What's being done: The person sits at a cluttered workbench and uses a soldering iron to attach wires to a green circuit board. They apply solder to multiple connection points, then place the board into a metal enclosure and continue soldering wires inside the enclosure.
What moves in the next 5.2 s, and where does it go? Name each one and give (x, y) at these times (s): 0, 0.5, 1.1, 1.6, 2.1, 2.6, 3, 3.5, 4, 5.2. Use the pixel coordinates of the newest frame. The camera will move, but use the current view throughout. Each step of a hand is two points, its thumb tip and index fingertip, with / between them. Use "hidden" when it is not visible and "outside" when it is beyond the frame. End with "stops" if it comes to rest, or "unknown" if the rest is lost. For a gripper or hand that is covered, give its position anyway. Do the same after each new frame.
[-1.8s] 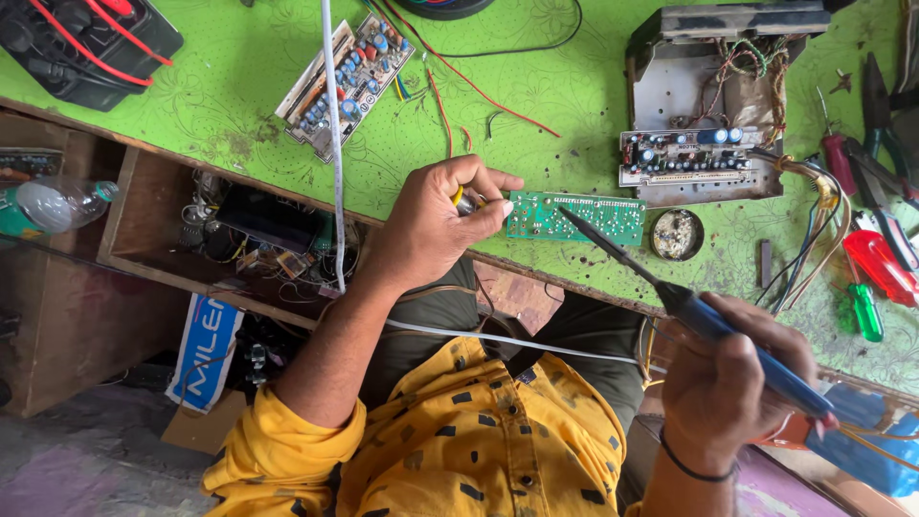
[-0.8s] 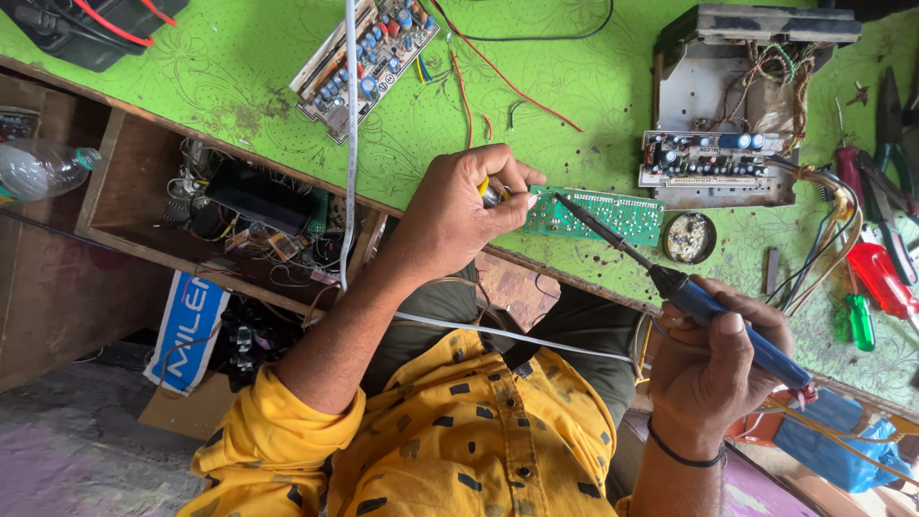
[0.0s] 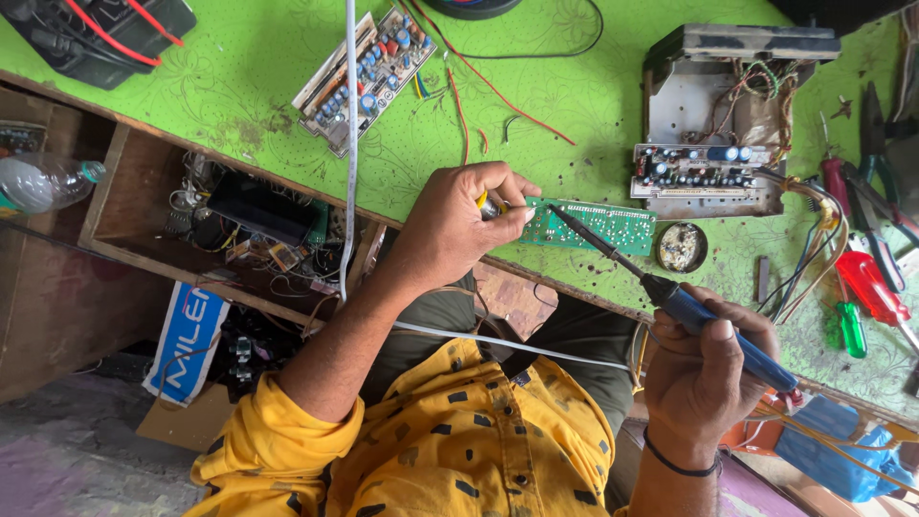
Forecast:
blue-handled soldering iron: (678, 304) (686, 322) (683, 316) (684, 319) (683, 315) (682, 314) (678, 312) (773, 340) (876, 401) outside
small yellow solder spool: (487, 203) (487, 208) (490, 207) (492, 208) (492, 208) (489, 206) (488, 207) (466, 207) hidden (457, 207)
long flat green circuit board: (586, 227) (589, 231) (590, 231) (591, 231) (591, 233) (589, 230) (589, 230) (589, 249) stops
left hand: (528, 217)/(514, 214) (532, 228)/(521, 227) (535, 224)/(526, 221) (537, 227)/(527, 224) (536, 227)/(526, 224) (535, 224)/(524, 220) (532, 223)/(522, 220) (521, 226)/(506, 217) (504, 198)/(507, 165) (715, 256)/(741, 181)
right hand: (728, 332)/(719, 317) (731, 350)/(727, 337) (731, 343)/(723, 329) (732, 348)/(722, 336) (734, 347)/(727, 331) (735, 348)/(723, 329) (735, 344)/(723, 329) (827, 384)/(819, 368) (902, 425)/(908, 415) (842, 452)/(903, 444)

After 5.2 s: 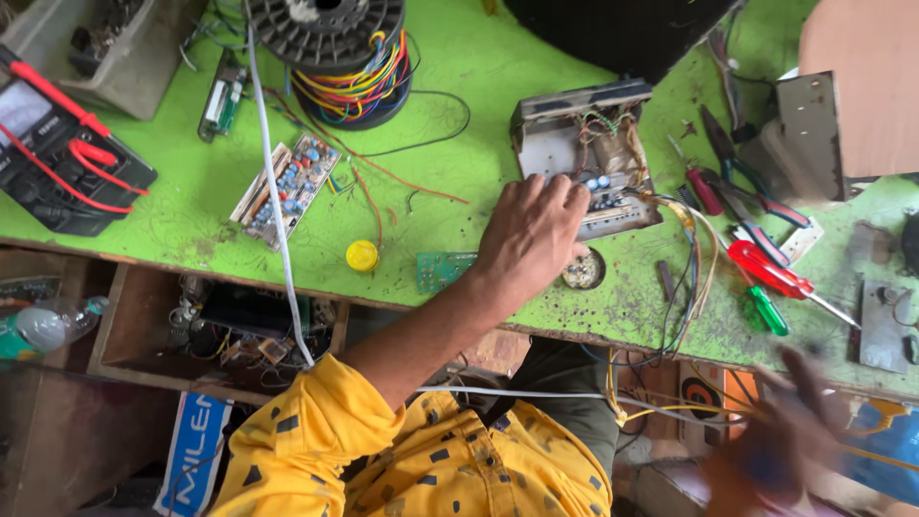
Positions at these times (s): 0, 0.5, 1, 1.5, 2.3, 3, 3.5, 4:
blue-handled soldering iron: (783, 424) (677, 276) (875, 297) (821, 347) (742, 249) (791, 172) (781, 141) (750, 202)
open metal enclosure: (586, 152) (587, 165) (562, 153) (572, 180) (584, 203) (570, 221) stops
wired circuit board with capacitors: (603, 200) (603, 200) (603, 200) (603, 200) (629, 214) (628, 147) (633, 143) (595, 125)
round flux tin: (583, 269) (581, 276) (813, 257) (804, 245) stops
left hand: (580, 253)/(574, 188) (575, 146)/(548, 98) (536, 117)/(516, 93) (519, 164)/(505, 106) (568, 214)/(580, 185) (604, 137)/(585, 142) (599, 128)/(602, 99) (576, 110)/(575, 78)
right hand: (698, 395)/(734, 373) (563, 302)/(611, 284) (787, 290)/(846, 280) (753, 358)/(744, 354) (636, 265)/(655, 258) (654, 194)/(683, 175) (658, 162)/(676, 157) (695, 224)/(692, 199)

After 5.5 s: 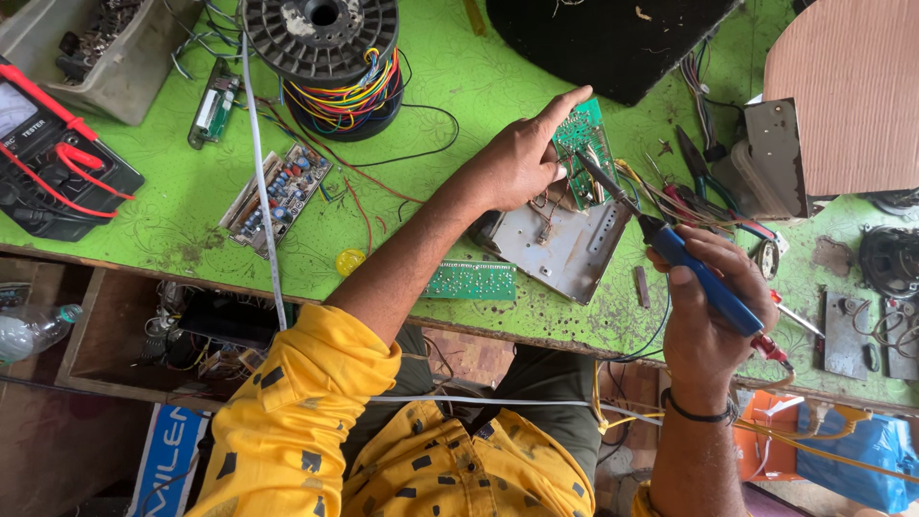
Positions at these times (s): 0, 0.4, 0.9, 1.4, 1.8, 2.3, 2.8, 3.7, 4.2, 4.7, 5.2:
blue-handled soldering iron: (669, 244) (663, 237) (661, 233) (659, 231) (669, 235) (662, 235) (663, 232) (712, 228) (680, 216) stops
right hand: (678, 269)/(685, 253) (679, 258)/(683, 244) (672, 255)/(685, 240) (667, 254)/(681, 238) (684, 259)/(698, 240) (683, 252)/(691, 237) (687, 250)/(693, 231) (740, 240)/(740, 227) (717, 231)/(714, 221) stops

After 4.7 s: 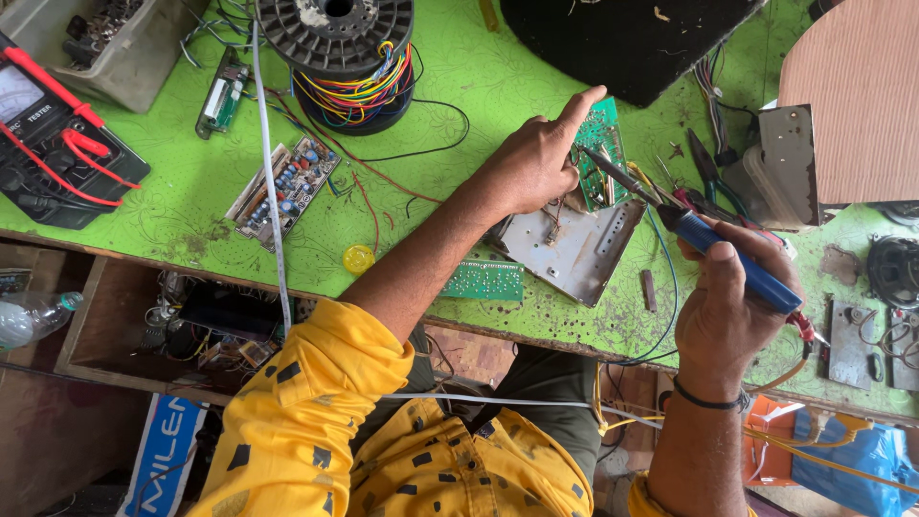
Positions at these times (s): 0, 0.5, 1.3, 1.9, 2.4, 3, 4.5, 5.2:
blue-handled soldering iron: (689, 228) (689, 228) (673, 221) (726, 240) (822, 299) (719, 234) hidden (669, 320)
open metal enclosure: (567, 236) (567, 236) (567, 236) (567, 236) (567, 236) (567, 236) (583, 297) (587, 224)
wired circuit board with capacitors: (599, 152) (599, 152) (594, 153) (594, 153) (594, 188) (594, 234) hidden (574, 260)
left hand: (564, 170)/(597, 79) (563, 171)/(599, 78) (557, 178)/(592, 82) (552, 173)/(594, 82) (685, 195)/(700, 187) (501, 315)/(505, 235) (619, 214)/(637, 190) (605, 188)/(632, 116)
right hand: (727, 248)/(722, 236) (725, 247)/(720, 236) (710, 240)/(709, 226) (771, 270)/(767, 251) (720, 310)/(762, 292) (613, 270)/(637, 233) (776, 444)/(864, 461) (567, 317)/(583, 309)

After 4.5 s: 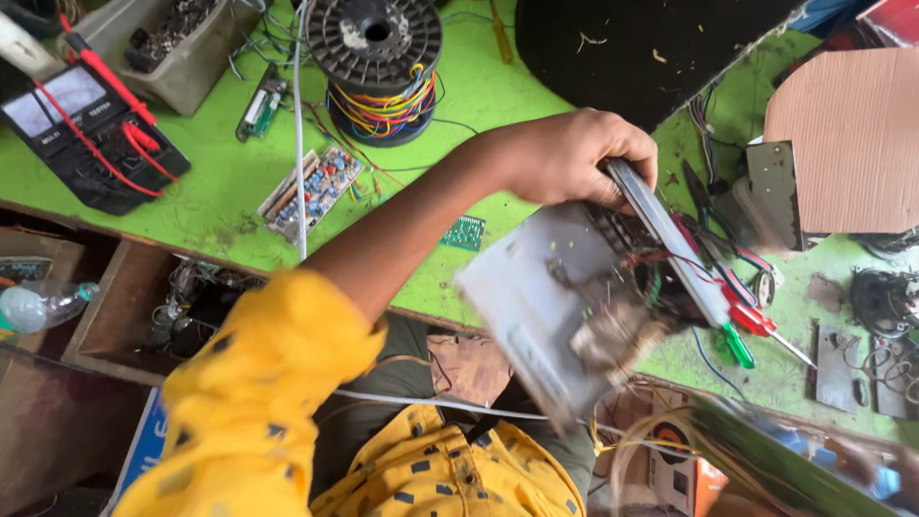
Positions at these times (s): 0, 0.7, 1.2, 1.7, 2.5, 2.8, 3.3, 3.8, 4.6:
blue-handled soldering iron: hidden (668, 321) outside outside hidden hidden hidden hidden hidden
open metal enclosure: (589, 294) (595, 235) (566, 233) stops
wired circuit board with capacitors: hidden (577, 265) (520, 296) (537, 292) stops
wooden drawer with compartments: hidden hidden hidden hidden hidden (486, 351) (465, 372) (469, 397) (436, 412)
left hand: (626, 213)/(641, 192) (610, 200)/(636, 136) (520, 315)/(525, 280) (454, 399)/(450, 358) (465, 308)/(397, 289) (447, 363)/(426, 352) (447, 451)/(420, 392) (429, 456)/(429, 442) (412, 483)/(413, 454)
right hand: (765, 417)/(843, 431) (572, 316)/(587, 308) outside outside (530, 368)/(547, 351) (558, 395)/(570, 381) (579, 413)/(592, 397) (572, 365)/(579, 360) (472, 360)/(470, 345)

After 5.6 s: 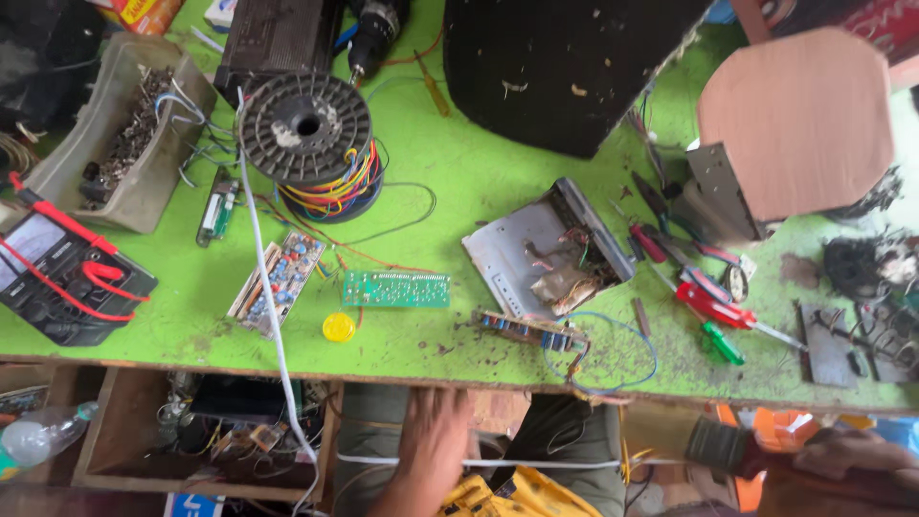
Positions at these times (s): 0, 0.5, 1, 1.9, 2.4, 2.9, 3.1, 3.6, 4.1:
open metal enclosure: (547, 253) (537, 257) (540, 254) (539, 252) (540, 250) (547, 252) (554, 253) (554, 250) (553, 232)
wired circuit board with capacitors: (533, 332) (533, 332) (533, 332) (533, 332) (533, 332) (533, 332) (533, 332) (533, 332) (561, 330)
red-handled paintbrush: (725, 448) (575, 236) (562, 234) (592, 236) (581, 281) (609, 269) (640, 270) (758, 283) (684, 332)
left hand: (474, 424)/(473, 392) (482, 282)/(482, 288) (481, 283)/(488, 282) (488, 293)/(490, 296) (487, 292)/(490, 299) (489, 283)/(490, 294) (487, 283)/(490, 293) (495, 300)/(501, 284) (538, 338)/(524, 305)
right hand: (833, 411)/(849, 417) (571, 232)/(578, 227) (567, 218)/(563, 227) (569, 214)/(575, 230) (580, 236)/(582, 247) (632, 240)/(633, 250) (651, 243)/(645, 264) (804, 340)/(780, 327) (674, 381)/(680, 365)

